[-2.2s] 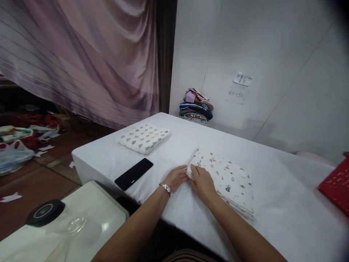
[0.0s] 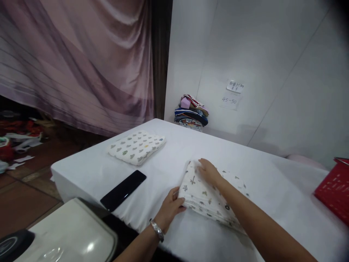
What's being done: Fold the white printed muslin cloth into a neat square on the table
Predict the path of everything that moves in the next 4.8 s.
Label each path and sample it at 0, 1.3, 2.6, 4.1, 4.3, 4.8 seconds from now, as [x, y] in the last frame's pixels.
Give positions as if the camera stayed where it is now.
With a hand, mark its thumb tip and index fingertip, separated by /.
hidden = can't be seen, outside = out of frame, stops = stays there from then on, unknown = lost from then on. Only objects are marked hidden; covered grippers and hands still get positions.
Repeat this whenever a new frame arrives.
white printed muslin cloth: [210, 191] [215, 188] [210, 185] [216, 178] stops
left hand: [186, 197]/[183, 188] [198, 194]/[200, 181] unknown
right hand: [199, 168]/[198, 161] [196, 174]/[196, 165] [237, 183]/[242, 174] [252, 211]/[252, 212] [253, 212]/[251, 212] [248, 209]/[247, 212]

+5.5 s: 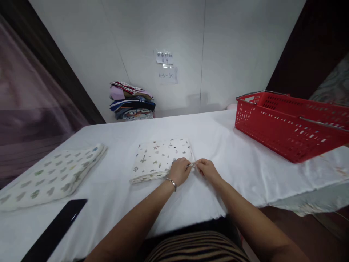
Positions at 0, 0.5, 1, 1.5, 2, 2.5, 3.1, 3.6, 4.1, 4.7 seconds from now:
right hand: [196, 164]/[197, 166] [194, 165]/[197, 170] [193, 166]/[195, 171] [194, 167]/[197, 171] [194, 167]/[198, 171] [196, 167]/[198, 171] [194, 167]/[198, 171] [194, 167]/[196, 172] stops

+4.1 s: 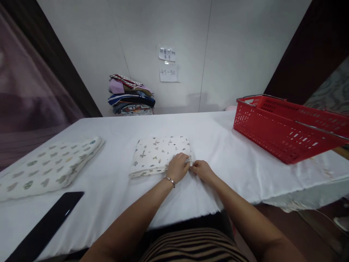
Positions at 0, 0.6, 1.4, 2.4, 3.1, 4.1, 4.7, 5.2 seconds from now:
left hand: [187, 163]/[189, 160] [187, 163]/[189, 160] [189, 167]/[191, 165] [131, 170]/[131, 171] [133, 171]/[132, 168] [152, 156]/[146, 149] [150, 148]/[144, 143] [145, 146]/[137, 149]
right hand: [191, 167]/[193, 171] [191, 165]/[194, 169] [192, 166]/[195, 167] [190, 161]/[192, 158] [188, 162]/[192, 156] [173, 154]/[178, 145] [173, 145]/[179, 138] [181, 149]/[187, 138]

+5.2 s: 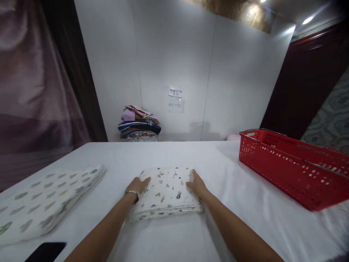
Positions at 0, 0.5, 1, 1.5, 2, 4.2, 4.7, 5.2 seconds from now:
white printed muslin cloth: [167, 189] [174, 179] [175, 177] [174, 179] [174, 179] stops
right hand: [188, 183]/[194, 170] [192, 175]/[196, 165] [179, 190]/[180, 180] [180, 203]/[178, 187] [185, 188]/[185, 177] [195, 185]/[200, 173] [188, 202]/[179, 189] [190, 196]/[179, 182]

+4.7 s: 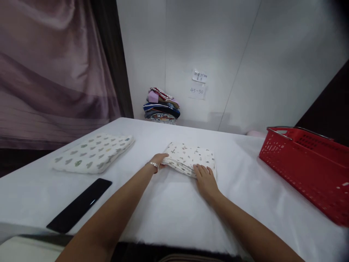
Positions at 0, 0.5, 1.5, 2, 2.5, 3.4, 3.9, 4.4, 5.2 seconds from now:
white printed muslin cloth: [190, 158] [190, 160] [197, 187] [191, 178] stops
left hand: [170, 154]/[168, 157] [168, 154]/[165, 151] [171, 161]/[171, 154] [175, 156]/[172, 154] [181, 156]/[182, 155] [181, 154]/[180, 154] [183, 153]/[182, 155] [183, 153]/[181, 156] [191, 160]/[190, 154]
right hand: [200, 179]/[193, 166] [202, 174]/[194, 161] [233, 165]/[215, 148] [209, 160]/[201, 153] [207, 160]/[207, 160] [206, 156]/[206, 158] [205, 155]/[205, 157] [196, 155]/[196, 156] [195, 160]/[196, 152]

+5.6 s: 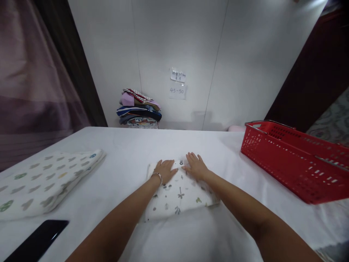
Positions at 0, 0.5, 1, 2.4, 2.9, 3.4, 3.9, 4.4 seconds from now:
right hand: [184, 167]/[187, 156] [194, 159]/[195, 154] [211, 166]/[208, 165] [211, 183]/[213, 187] [206, 176]/[211, 182] [205, 172]/[208, 177] [204, 168]/[206, 172] [202, 165]/[205, 169]

